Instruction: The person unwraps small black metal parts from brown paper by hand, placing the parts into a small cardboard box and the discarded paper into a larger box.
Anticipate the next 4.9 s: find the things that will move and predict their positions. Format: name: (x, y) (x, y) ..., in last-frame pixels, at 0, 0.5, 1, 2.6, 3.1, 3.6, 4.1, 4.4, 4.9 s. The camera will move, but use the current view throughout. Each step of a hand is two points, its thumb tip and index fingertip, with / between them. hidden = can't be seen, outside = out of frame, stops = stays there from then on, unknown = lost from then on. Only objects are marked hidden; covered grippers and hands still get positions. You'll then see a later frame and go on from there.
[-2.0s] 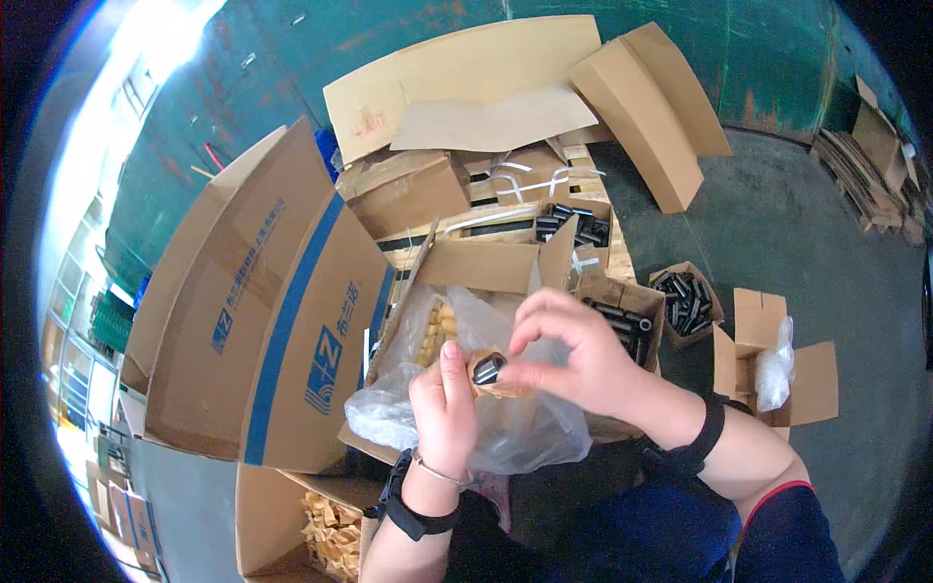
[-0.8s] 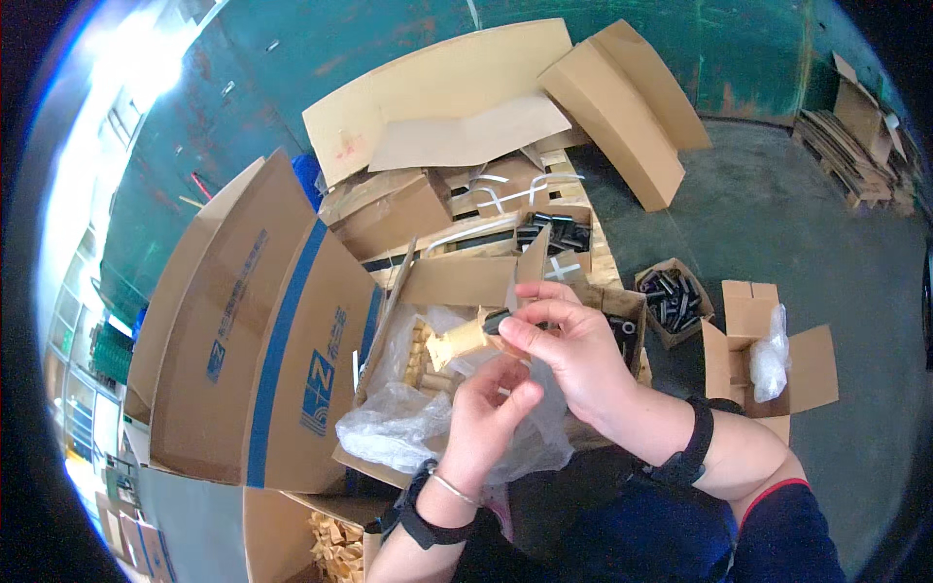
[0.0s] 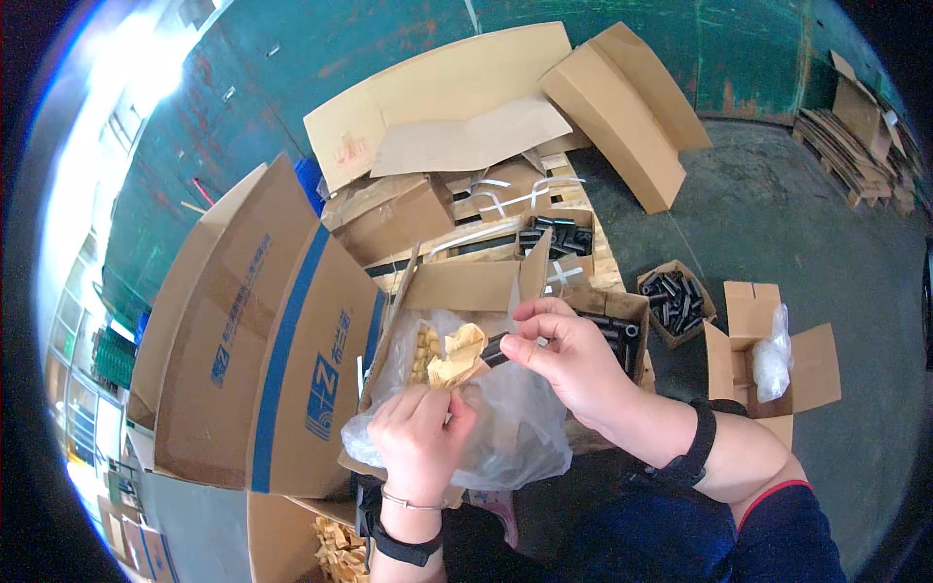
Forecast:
black metal cylinder part: (494, 351) (499, 366) (504, 373) hidden hidden hidden hidden hidden hidden
brown paper wrapper: (459, 359) (459, 389) (476, 417) hidden hidden hidden hidden hidden hidden
brown paper wrapper: hidden hidden hidden hidden hidden hidden hidden (477, 383) (512, 387)
translucent plastic bag: (466, 405) (466, 405) (466, 405) (468, 393) (469, 357) (470, 359) (457, 368) stops
left hand: (455, 397)/(446, 414) (450, 429)/(426, 400) (454, 435)/(445, 437) (434, 395)/(414, 362) (446, 377)/(435, 362) (452, 366)/(450, 332) (447, 370)/(445, 349) (466, 350)/(493, 335) (485, 367)/(507, 342)
right hand: (509, 345)/(511, 350) (517, 370)/(521, 356) (519, 357)/(515, 359) (521, 401)/(517, 369) (551, 328)/(542, 295) (550, 342)/(546, 327) (535, 355)/(534, 341) (535, 347)/(528, 332) (533, 355)/(535, 353)

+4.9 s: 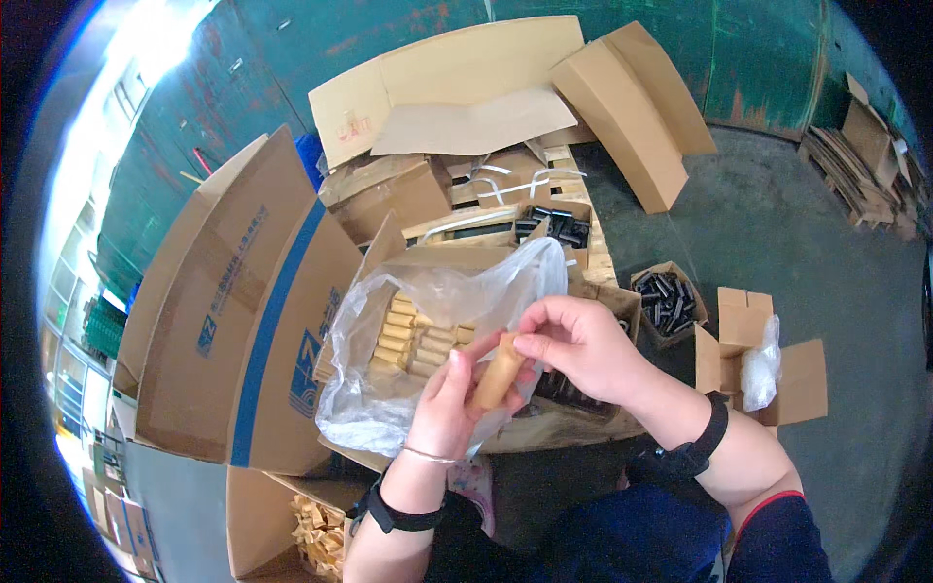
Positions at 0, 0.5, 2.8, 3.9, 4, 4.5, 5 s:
brown paper wrapper: (497, 375) (480, 334) (437, 365) (385, 345) (406, 354) (460, 372) (460, 382)
left hand: (471, 352)/(495, 329) (446, 356)/(445, 354) (421, 352)/(410, 339) (355, 326)/(397, 344) (369, 332)/(425, 354) (431, 347)/(472, 383) (425, 351)/(470, 387)
right hand: (520, 344)/(522, 342) (526, 325)/(525, 317) (445, 318)/(453, 323) (480, 364)/(463, 365) (493, 339)/(476, 342) (474, 365)/(496, 366) (481, 367)/(492, 371)

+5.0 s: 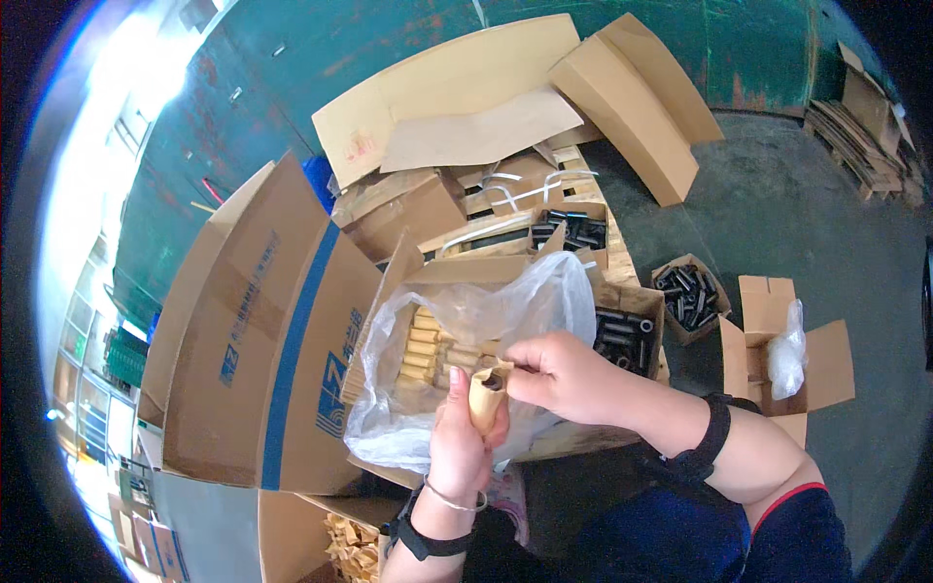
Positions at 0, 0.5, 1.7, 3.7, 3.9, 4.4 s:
black metal cylinder part: (491, 382) (488, 380) (531, 412) hidden (478, 404) (525, 337)
brown paper wrapper: (485, 398) (490, 404) (517, 424) (492, 434) (460, 405) (501, 349)
left hand: (448, 368)/(497, 402) (451, 364)/(513, 396) (489, 377)/(536, 410) (458, 379)/(493, 414) (420, 370)/(462, 389) (503, 393)/(513, 390)
right hand: (506, 382)/(518, 384) (507, 385)/(510, 398) (537, 402)/(527, 395) (498, 399)/(503, 402) (501, 393)/(509, 377) (526, 346)/(529, 343)

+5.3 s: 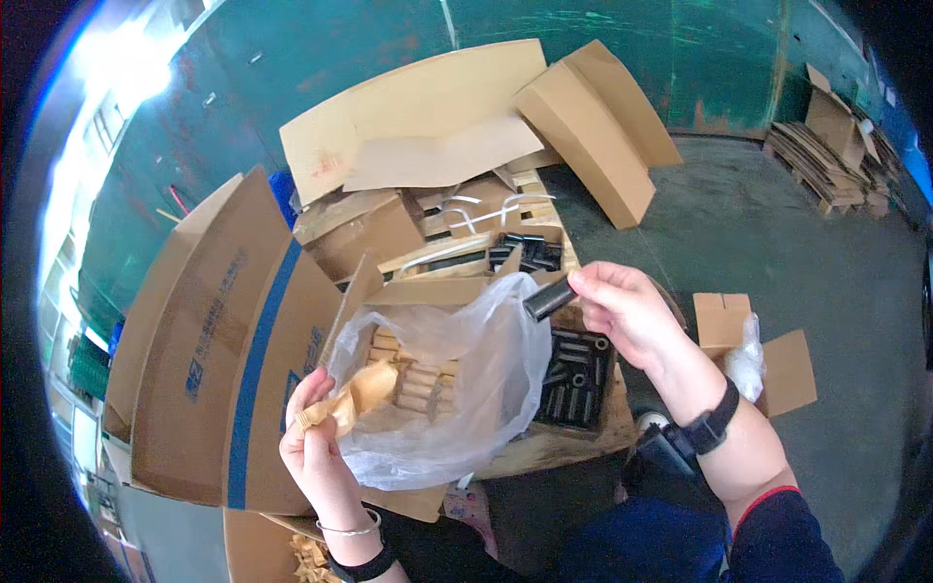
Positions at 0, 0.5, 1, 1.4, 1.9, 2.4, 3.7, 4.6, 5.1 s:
black metal cylinder part: (551, 299) (574, 352) hidden hidden hidden hidden hidden hidden hidden
brown paper wrapper: (354, 398) (358, 457) (445, 578) outside hidden hidden hidden hidden hidden
brown paper wrapper: hidden hidden hidden hidden hidden hidden (466, 377) (491, 405) hidden
translucent plastic bag: (437, 383) (437, 383) (437, 383) (437, 383) (439, 386) (450, 409) (414, 411) stops
left hand: (317, 416)/(330, 412) (323, 411)/(335, 395) (415, 495)/(454, 484) (249, 570)/(262, 573) (333, 453)/(331, 434) (409, 407)/(392, 377) (474, 409)/(459, 370) (468, 405)/(464, 397) unknown
right hand: (578, 272)/(581, 283) (578, 352)/(591, 345) (441, 562)/(404, 535) (469, 474)/(458, 439) (500, 470)/(478, 454) (505, 514)/(487, 503) (473, 394)/(459, 359) (486, 397)/(487, 387) (436, 372)/(442, 384)

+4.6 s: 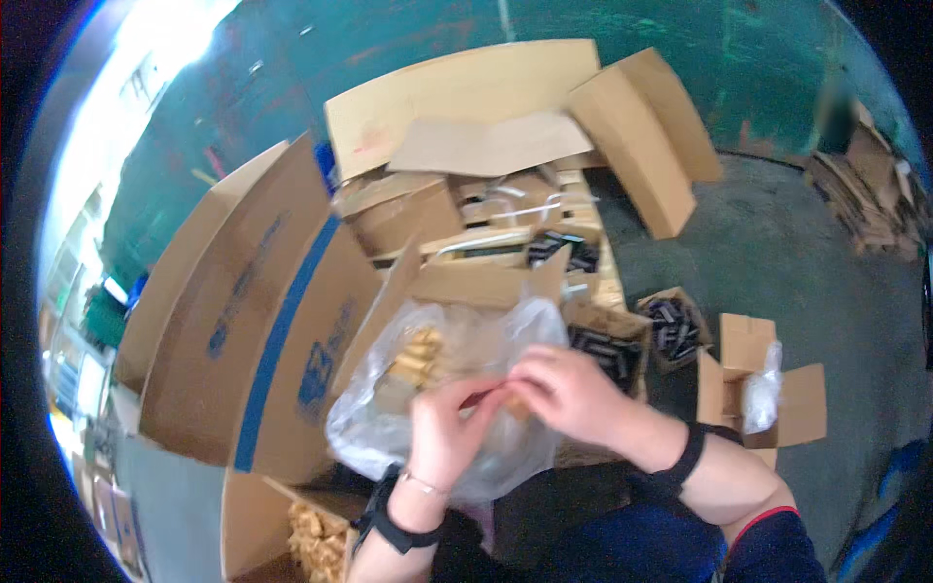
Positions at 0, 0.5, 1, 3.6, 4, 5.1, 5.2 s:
brown paper wrapper: (513, 402) hidden hidden hidden (473, 392) (476, 375) (475, 381)
right hand: (510, 394)/(511, 384) (461, 364)/(465, 377) (456, 395)/(462, 391) (442, 393)/(448, 376) (457, 427)/(458, 377) (493, 385)/(499, 372) (492, 387)/(497, 378)

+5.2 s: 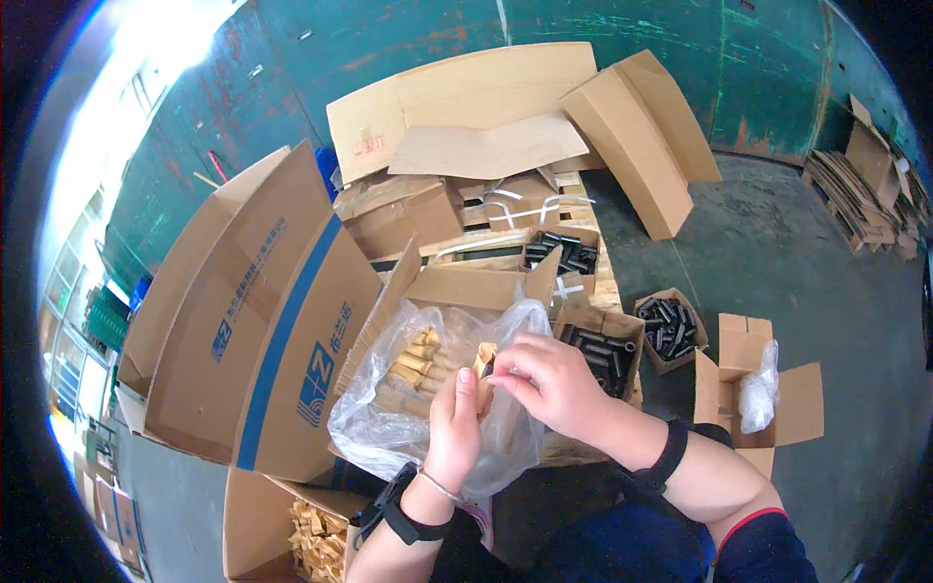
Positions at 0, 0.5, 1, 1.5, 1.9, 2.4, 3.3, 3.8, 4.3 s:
black metal cylinder part: (490, 366) (472, 370) (489, 384) (486, 382) (508, 361) (529, 343) hidden hidden hidden
brown paper wrapper: (484, 375) (474, 388) (491, 395) (480, 400) (489, 380) (511, 370) (305, 352) (266, 561) hidden
left hand: (464, 370)/(482, 397) (453, 361)/(480, 379) (463, 367)/(491, 383) (457, 360)/(491, 379) (468, 363)/(489, 391) (497, 387)/(494, 406) (278, 384)/(298, 410) (265, 567)/(279, 570) (303, 519)/(315, 512)
right hand: (500, 381)/(505, 372) (500, 376)/(513, 358) (506, 372)/(512, 371) (528, 341)/(522, 344) (513, 371)/(517, 365) (536, 330)/(531, 346) (584, 310)/(576, 304) (288, 522)/(298, 500) (441, 466)/(429, 425)

